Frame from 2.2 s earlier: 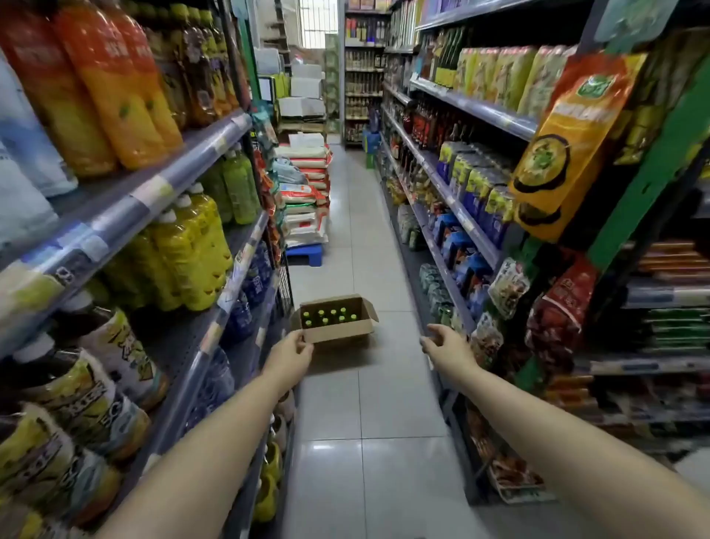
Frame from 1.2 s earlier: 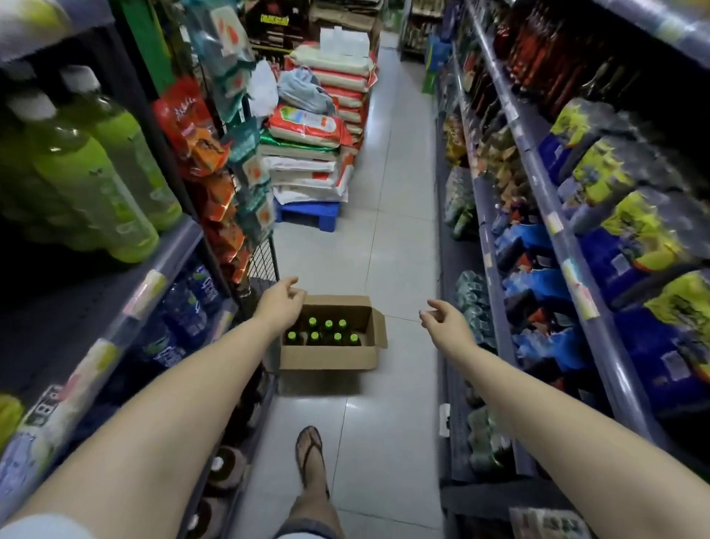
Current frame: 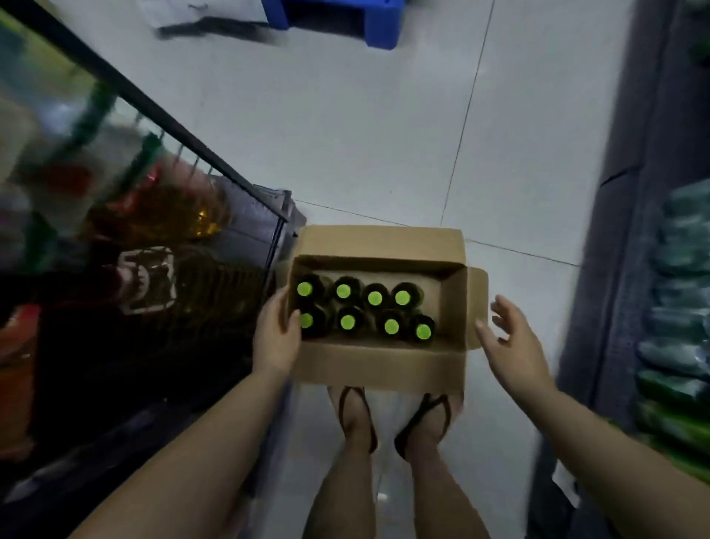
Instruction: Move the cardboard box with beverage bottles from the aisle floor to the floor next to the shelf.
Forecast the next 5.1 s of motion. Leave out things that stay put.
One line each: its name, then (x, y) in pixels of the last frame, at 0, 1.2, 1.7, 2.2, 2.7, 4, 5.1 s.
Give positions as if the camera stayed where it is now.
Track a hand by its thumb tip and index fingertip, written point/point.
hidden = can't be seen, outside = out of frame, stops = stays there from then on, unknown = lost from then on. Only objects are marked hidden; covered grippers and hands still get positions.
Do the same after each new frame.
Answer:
open cardboard box: (377, 309) (395, 322) (575, 397) hidden hidden hidden hidden
green-capped green tea bottle: (389, 325) (389, 325) (551, 374) hidden hidden hidden hidden
green-capped green tea bottle: (418, 330) (418, 330) (640, 420) hidden hidden hidden hidden
green-capped green tea bottle: (349, 321) (349, 321) (458, 359) hidden hidden hidden hidden
green-capped green tea bottle: (405, 297) (405, 297) (603, 310) hidden hidden hidden hidden
green-capped green tea bottle: (346, 291) (346, 291) (429, 272) hidden hidden hidden hidden
green-capped green tea bottle: (375, 298) (375, 298) (512, 282) hidden hidden hidden hidden
left hand: (295, 308)/(288, 285) (306, 318)/(305, 278) (308, 353)/(307, 251) unknown
right hand: (477, 320)/(496, 293) (492, 321)/(504, 285) outside unknown

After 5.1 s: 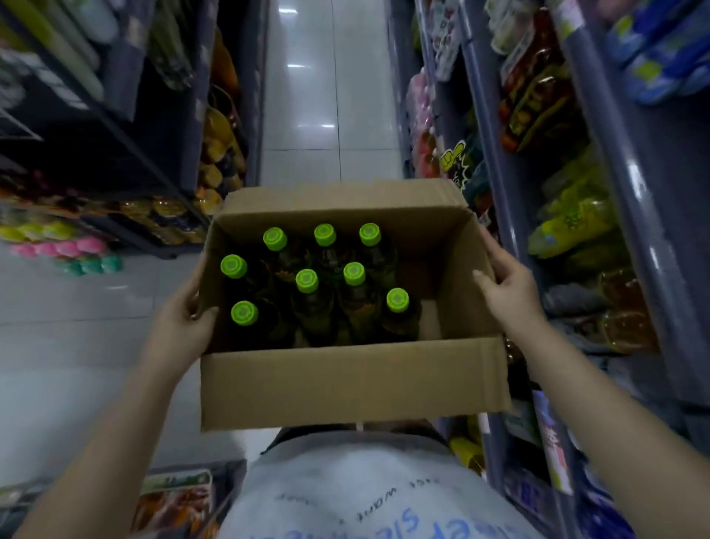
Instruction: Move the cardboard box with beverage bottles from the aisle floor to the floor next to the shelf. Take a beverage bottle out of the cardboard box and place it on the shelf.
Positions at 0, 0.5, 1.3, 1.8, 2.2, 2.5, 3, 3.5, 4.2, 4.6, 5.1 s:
open cardboard box: (347, 300) (368, 134) (356, 65) (351, 119) (346, 146) (344, 150) (349, 138) stops
green-capped green tea bottle: (359, 300) (375, 158) (362, 88) (356, 133) (349, 157) (344, 163) (344, 150) (352, 175) (354, 129) (394, 15) outside
green-capped green tea bottle: (399, 315) (408, 171) (383, 99) (372, 139) (362, 164) (361, 171) (360, 159) (367, 172) (375, 121) (421, 7) outside
green-capped green tea bottle: (314, 307) (338, 162) (337, 91) (339, 134) (335, 159) (332, 171) (333, 166) (333, 166) hidden hidden hidden
green-capped green tea bottle: (375, 258) (388, 125) (371, 70) (362, 117) (354, 146) (353, 157) (356, 159) (356, 159) hidden hidden hidden
green-capped green tea bottle: (285, 261) (316, 112) (324, 56) (330, 111) (328, 139) (330, 151) (333, 137) (333, 137) (333, 137) hidden hidden
green-capped green tea bottle: (331, 256) (350, 119) (347, 65) (345, 116) (340, 143) (339, 149) (343, 136) (343, 136) (343, 136) hidden hidden
left hand: (217, 306)/(209, 249) (252, 164)/(246, 106) (285, 90)/(282, 56) (300, 134)/(299, 111) (303, 160)/(301, 140) (302, 167)/(299, 148) (329, 147)/(329, 137) (357, 179)/(351, 169) (359, 130)/(356, 124) (403, 9)/(404, 10) outside
right hand: (473, 271)/(480, 224) (467, 140)/(473, 96) (424, 83)/(427, 59) (400, 128)/(403, 113) (387, 155)/(388, 140) (386, 159)/(388, 145) (368, 153)/(371, 140) (362, 177)/(364, 167) (380, 123)/(382, 117) outside outside

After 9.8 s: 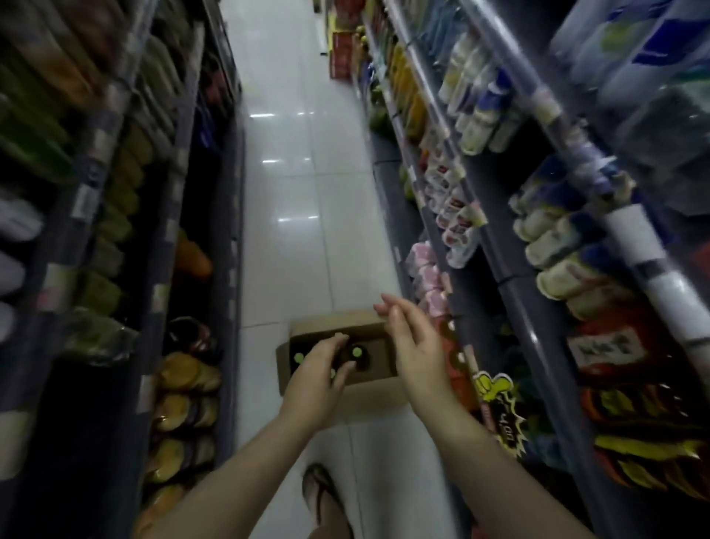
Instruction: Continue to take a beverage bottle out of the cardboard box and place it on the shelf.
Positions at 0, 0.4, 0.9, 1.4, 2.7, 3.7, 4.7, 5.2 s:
green-capped green tea bottle: hidden (332, 366) (332, 366) (332, 372) (460, 327) hidden hidden hidden
green-capped green tea bottle: (359, 356) (359, 356) (359, 356) (358, 354) (550, 370) hidden hidden hidden
left hand: (353, 361)/(348, 335) (337, 339)/(333, 326) (339, 362)/(335, 352) (338, 377)/(328, 362) (497, 299)/(497, 276) unknown
right hand: (389, 309)/(378, 298) (361, 298)/(355, 292) (351, 343)/(352, 334) (350, 356)/(354, 338) (607, 353)/(597, 331) unknown

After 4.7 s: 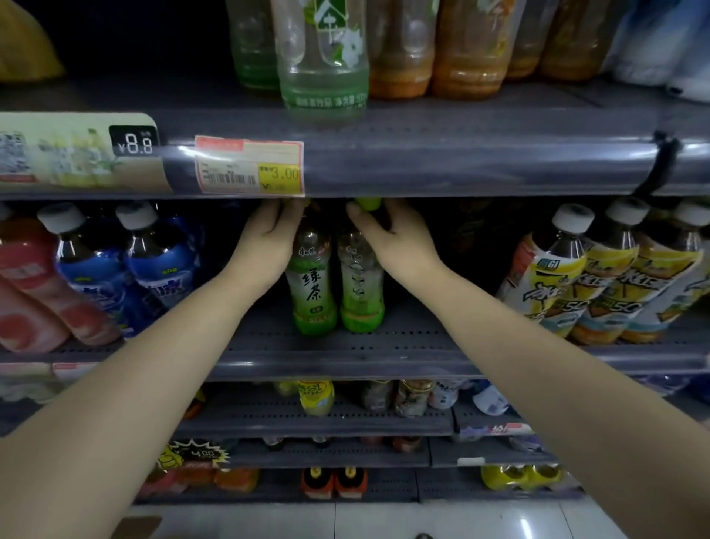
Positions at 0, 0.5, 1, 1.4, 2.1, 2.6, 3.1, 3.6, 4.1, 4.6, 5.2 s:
green-capped green tea bottle: (311, 272) (303, 268) (304, 267) (296, 259) stops
green-capped green tea bottle: (361, 270) (361, 268) (363, 265) (349, 259) (348, 259) (341, 251) stops
left hand: (302, 191)/(311, 180) (324, 248)/(303, 208) (315, 296)/(288, 250) (305, 285)/(293, 257) (306, 284)/(292, 259) (261, 318)/(251, 286) outside outside outside outside outside
right hand: (350, 204)/(357, 190) (340, 238)/(355, 202) (352, 293)/(379, 252) (331, 282)/(362, 269) (335, 288)/(364, 268) (322, 304)/(357, 278) outside outside outside outside outside

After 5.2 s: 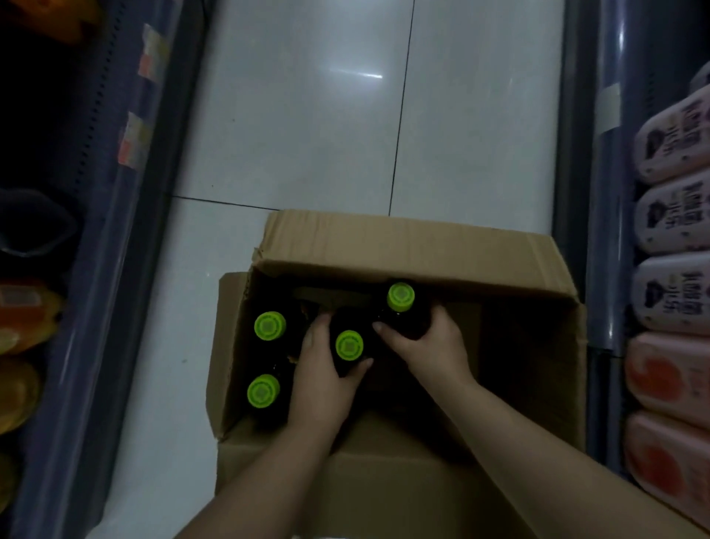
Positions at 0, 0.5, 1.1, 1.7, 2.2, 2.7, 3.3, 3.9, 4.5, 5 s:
green-capped green tea bottle: (351, 345) (402, 373) hidden hidden hidden hidden hidden hidden hidden hidden
green-capped green tea bottle: (403, 311) (552, 350) hidden hidden hidden hidden hidden hidden hidden hidden
left hand: (368, 360)/(331, 309) (449, 407)/(386, 297) unknown
right hand: (377, 323)/(406, 303) (534, 379)/(559, 313) unknown

